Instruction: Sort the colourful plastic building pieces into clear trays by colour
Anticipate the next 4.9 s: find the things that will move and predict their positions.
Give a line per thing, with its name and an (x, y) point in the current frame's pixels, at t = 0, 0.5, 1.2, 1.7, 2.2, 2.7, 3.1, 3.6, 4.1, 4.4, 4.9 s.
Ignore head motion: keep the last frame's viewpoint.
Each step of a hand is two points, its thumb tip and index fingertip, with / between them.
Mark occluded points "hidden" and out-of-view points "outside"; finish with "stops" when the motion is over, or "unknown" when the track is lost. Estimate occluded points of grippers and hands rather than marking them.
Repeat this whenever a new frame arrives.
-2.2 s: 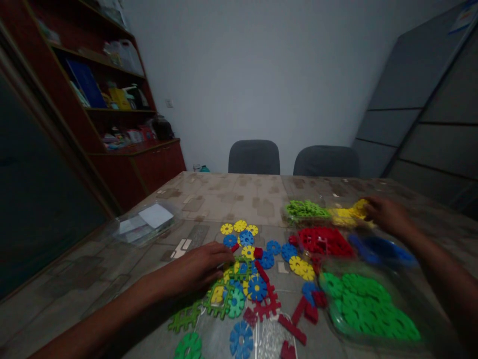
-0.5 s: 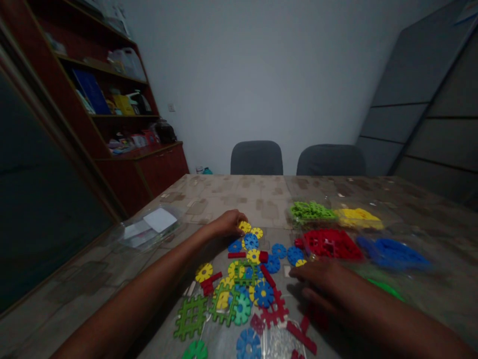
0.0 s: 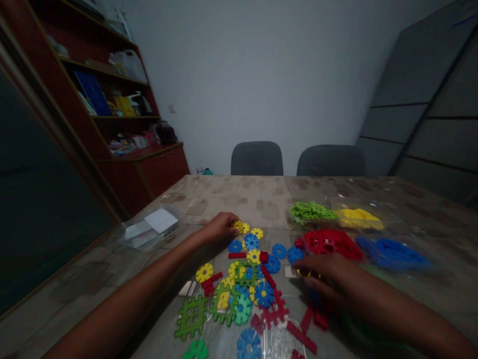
small yellow flower disc: (238, 225) (297, 240) (358, 213) hidden hidden hidden hidden hidden hidden hidden hidden
small yellow flower disc: (302, 266) (302, 266) (302, 266) (310, 271) (273, 268) (242, 248) (240, 257) (237, 260) (229, 263) (231, 252) (238, 266)
small yellow flower disc: (254, 293) (254, 293) (254, 293) (254, 293) (254, 293) (254, 293) (254, 293) hidden hidden hidden (268, 290)
small blue flower disc: (264, 294) (264, 294) (264, 294) (264, 294) (264, 294) (264, 294) (260, 296) (253, 279) (251, 279) (254, 283) (254, 283)
left hand: (242, 229)/(238, 229) (296, 249)/(290, 230) (274, 251)/(280, 251) (300, 283)/(310, 285) (269, 265)/(276, 270) (240, 247)/(250, 242) (239, 254)/(248, 252) (235, 261)/(248, 258) (228, 271)/(241, 261) (233, 258)/(240, 254) (235, 265)/(244, 263)
right hand: (306, 280)/(290, 275) (299, 243)/(295, 240) (366, 200)/(365, 201) (344, 224)/(338, 227) (312, 291)/(302, 303) (295, 312)/(274, 311) (280, 309)/(274, 318) (267, 305)/(255, 301) (269, 298)/(264, 298) (281, 291)/(267, 291) (272, 284)/(271, 299)

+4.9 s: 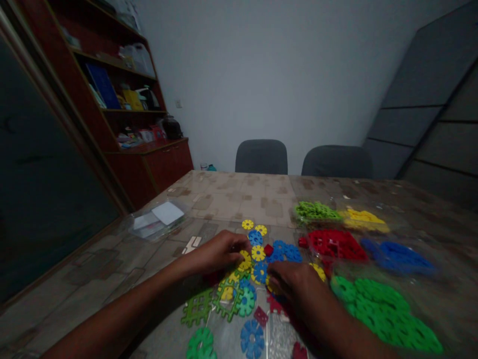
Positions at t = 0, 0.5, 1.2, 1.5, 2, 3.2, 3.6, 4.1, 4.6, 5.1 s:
small yellow flower disc: (244, 259) (240, 253) (235, 245) (255, 256) (256, 259) hidden hidden hidden hidden hidden
small yellow flower disc: (211, 266) (212, 265) (235, 252) (254, 266) (256, 266) hidden hidden hidden hidden hidden
small yellow flower disc: (272, 284) (276, 294) (273, 275) (267, 272) (268, 272) hidden hidden hidden hidden hidden
small blue flower disc: (262, 271) (262, 271) (262, 271) (262, 271) (262, 271) (262, 271) (262, 271) (259, 283) (254, 288) (254, 291)
left hand: (240, 259)/(248, 257) (200, 270)/(213, 261) (236, 246)/(242, 246) (247, 267)/(261, 247) (251, 267)/(258, 262) (248, 248)/(251, 244) (240, 251)/(247, 247) (235, 261)/(247, 253) (233, 269)/(248, 254) (232, 267)/(249, 254)
right hand: (276, 279)/(274, 293) (284, 283)/(278, 288) (285, 277)/(276, 275) (278, 272)/(274, 277) (277, 270)/(274, 275) unknown

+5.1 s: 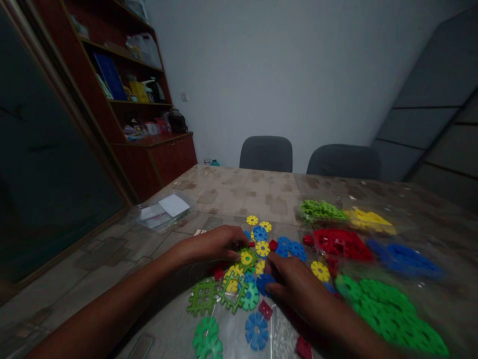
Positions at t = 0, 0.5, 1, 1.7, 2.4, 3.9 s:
large blue flower disc: (257, 330) (255, 338) (257, 344) (403, 253) hidden hidden
lime green lattice piece: (233, 290) (233, 290) (233, 290) (233, 290) (233, 290) (255, 273)
left hand: (237, 260)/(253, 249) (238, 271)/(256, 257) (239, 294)/(263, 271) (240, 274)/(261, 255) (221, 281)/(247, 255) (249, 244)/(250, 245)
right hand: (276, 287)/(270, 281) outside/(253, 334) (276, 351)/(261, 354) (413, 229)/(413, 242) (303, 338)/(293, 344) (281, 301)/(279, 304)

